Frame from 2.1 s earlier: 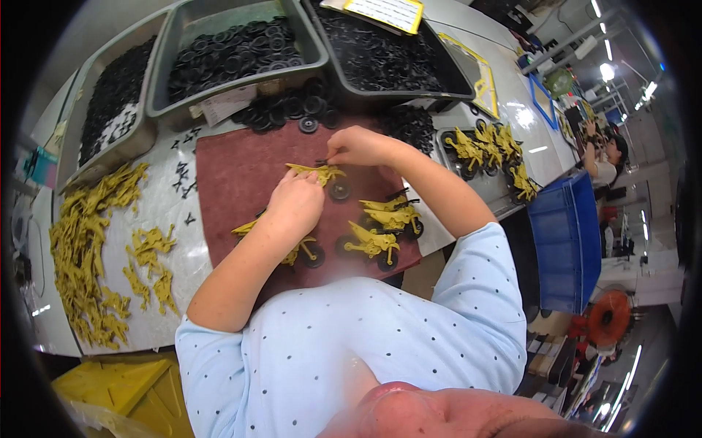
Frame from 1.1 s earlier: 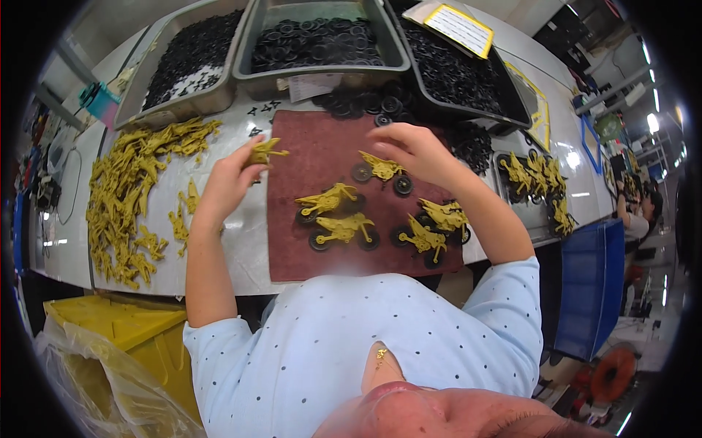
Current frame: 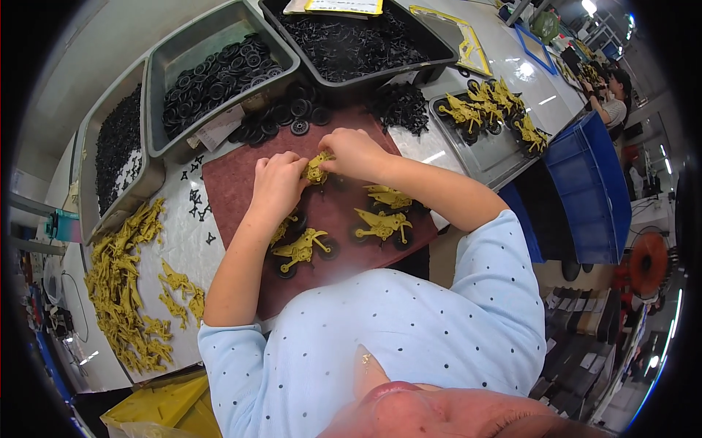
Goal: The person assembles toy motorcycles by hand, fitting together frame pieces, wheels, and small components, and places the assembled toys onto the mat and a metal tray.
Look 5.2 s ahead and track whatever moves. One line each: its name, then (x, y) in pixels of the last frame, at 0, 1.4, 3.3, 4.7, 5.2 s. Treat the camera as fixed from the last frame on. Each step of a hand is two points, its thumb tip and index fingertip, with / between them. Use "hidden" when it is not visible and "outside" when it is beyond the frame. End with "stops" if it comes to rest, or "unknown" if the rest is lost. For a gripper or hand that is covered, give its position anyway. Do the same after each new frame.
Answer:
yellow motorcycle frame half: (316, 165) (296, 163) (260, 172) (318, 174) (318, 171)
left hand: (304, 182)/(306, 162) (287, 177)/(285, 156) (314, 189)/(311, 173) (310, 186)/(318, 167) (309, 182)/(317, 162)

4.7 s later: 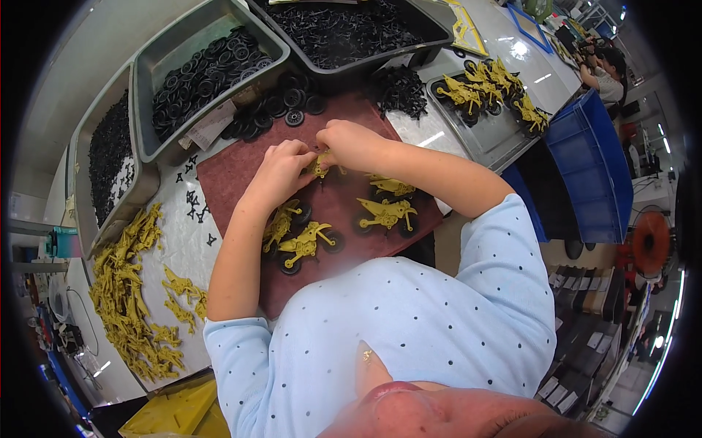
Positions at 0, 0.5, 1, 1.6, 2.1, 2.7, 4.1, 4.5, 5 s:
yellow toy motorcycle with black wheels: (318, 168) (319, 164) (319, 164) (320, 166) (319, 167) (310, 195) (315, 239) (327, 240) (328, 254)
left hand: (309, 178)/(315, 158) (308, 173)/(315, 153) (308, 174)/(314, 153) (309, 175)/(313, 160) (309, 174)/(313, 159) (304, 212)/(286, 174) (320, 259)/(298, 249) (316, 270)/(293, 248) (313, 259)/(311, 243)
right hand: (325, 169)/(326, 149) (329, 160)/(323, 144) (327, 168)/(323, 145) (322, 174)/(323, 141) (322, 171)/(321, 139) (329, 203)/(319, 177) (334, 236)/(347, 222) (338, 264)/(334, 221) (340, 263)/(330, 250)

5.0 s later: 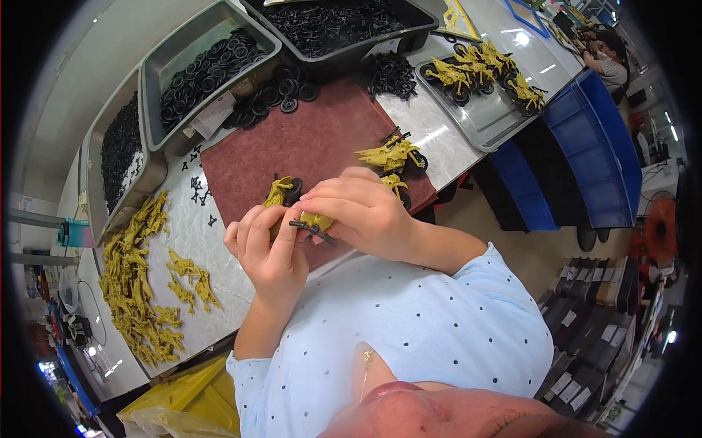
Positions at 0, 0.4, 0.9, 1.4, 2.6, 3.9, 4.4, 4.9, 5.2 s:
yellow toy motorcycle with black wheels: (313, 220) (313, 213) (297, 199) (294, 228) (306, 228) (335, 243) (318, 214) (332, 221) (335, 233)
left hand: (298, 224)/(294, 207) (296, 217)/(294, 208) (285, 217)/(295, 183) (282, 243)/(278, 209) (285, 247)/(290, 202) (325, 253)/(321, 236) (321, 243)/(308, 226) (331, 252)/(319, 232) (333, 249)/(320, 224)
right hand: (324, 228)/(308, 209) (321, 216)/(310, 197) (309, 222)/(311, 188) (311, 241)/(310, 218) (336, 232)/(329, 215) (346, 255)/(335, 235) (336, 250)/(337, 233) (340, 246)/(342, 220) (346, 253)/(334, 219)

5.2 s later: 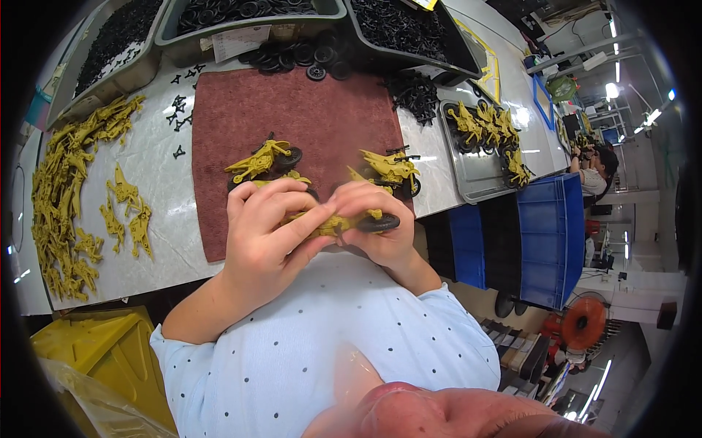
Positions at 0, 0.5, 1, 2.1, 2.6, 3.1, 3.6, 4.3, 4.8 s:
yellow toy motorcycle with black wheels: (335, 224) (328, 229) (333, 192) (328, 213) (320, 214) (321, 234) (316, 214) (315, 216) (324, 219)
left hand: (324, 240)/(327, 210) (307, 230)/(316, 211) (306, 210)/(311, 187) (320, 233)/(310, 205) (309, 225)/(296, 205) (312, 235)/(300, 221) (302, 223)/(289, 201) (306, 222)/(301, 198) (287, 222)/(308, 208)
right hand: (334, 249)/(340, 210) (325, 235)/(331, 221) (321, 217)/(338, 191) (329, 241)/(357, 169) (334, 224)/(337, 204) (332, 245)/(339, 230) (316, 236)/(330, 208) (301, 238)/(311, 196) (317, 240)/(317, 203)

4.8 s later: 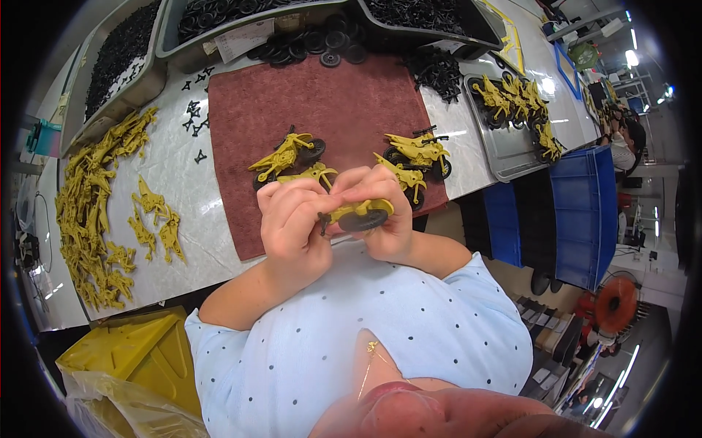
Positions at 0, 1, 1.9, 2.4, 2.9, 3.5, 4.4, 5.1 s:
yellow toy motorcycle with black wheels: (353, 214) (316, 184) (317, 184) (311, 185) (310, 185) stops
bunch of yellow toy motorcycles: (412, 163) (412, 165) (418, 159) (405, 153) (406, 147) (539, 132) (540, 136) (545, 145)
left hand: (316, 217)/(336, 203) (301, 206)/(318, 189) (292, 207)/(302, 171) (286, 202)/(293, 167) stops
right hand: (346, 235)/(344, 197) (403, 191)/(406, 167) (420, 182)/(408, 138) (406, 171)/(398, 141) (406, 158)/(405, 144) (531, 137)/(539, 136) (524, 144)/(542, 128) (512, 137)/(529, 127)

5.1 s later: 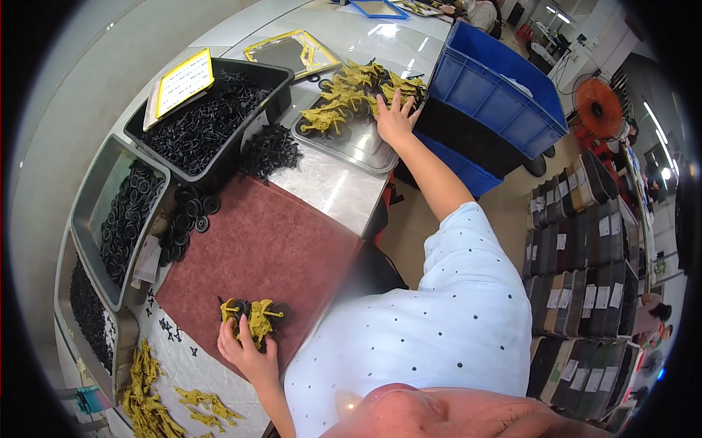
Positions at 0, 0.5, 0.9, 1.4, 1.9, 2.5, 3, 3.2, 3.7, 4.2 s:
yellow toy motorcycle with black wheels: (261, 321) (264, 320) (269, 337) (274, 332) (273, 342) hidden hidden hidden hidden hidden
yellow toy motorcycle with black wheels: (231, 312) (231, 312) (231, 312) (229, 319) (223, 308) (252, 363) (260, 370) (266, 374) (253, 366) (260, 361)
bunch of yellow toy motorcycles: (401, 93) (387, 102) stops
left hand: (264, 339)/(243, 319) (271, 337)/(245, 322) (281, 346)/(255, 339) (286, 347)/(263, 332) (258, 343)/(217, 341) (265, 368)/(241, 365) (275, 382)/(248, 376) (280, 385)/(254, 381) (271, 380)/(245, 375) (269, 369)/(250, 367)
right hand: (375, 118)/(378, 95) (340, 130)/(340, 110) (251, 292)/(235, 290) (236, 318)/(226, 302) (220, 293)/(228, 308) (276, 363)/(233, 344) (281, 371)/(247, 359) (283, 365)/(253, 363) (277, 369)/(246, 356) (278, 363)/(247, 356)

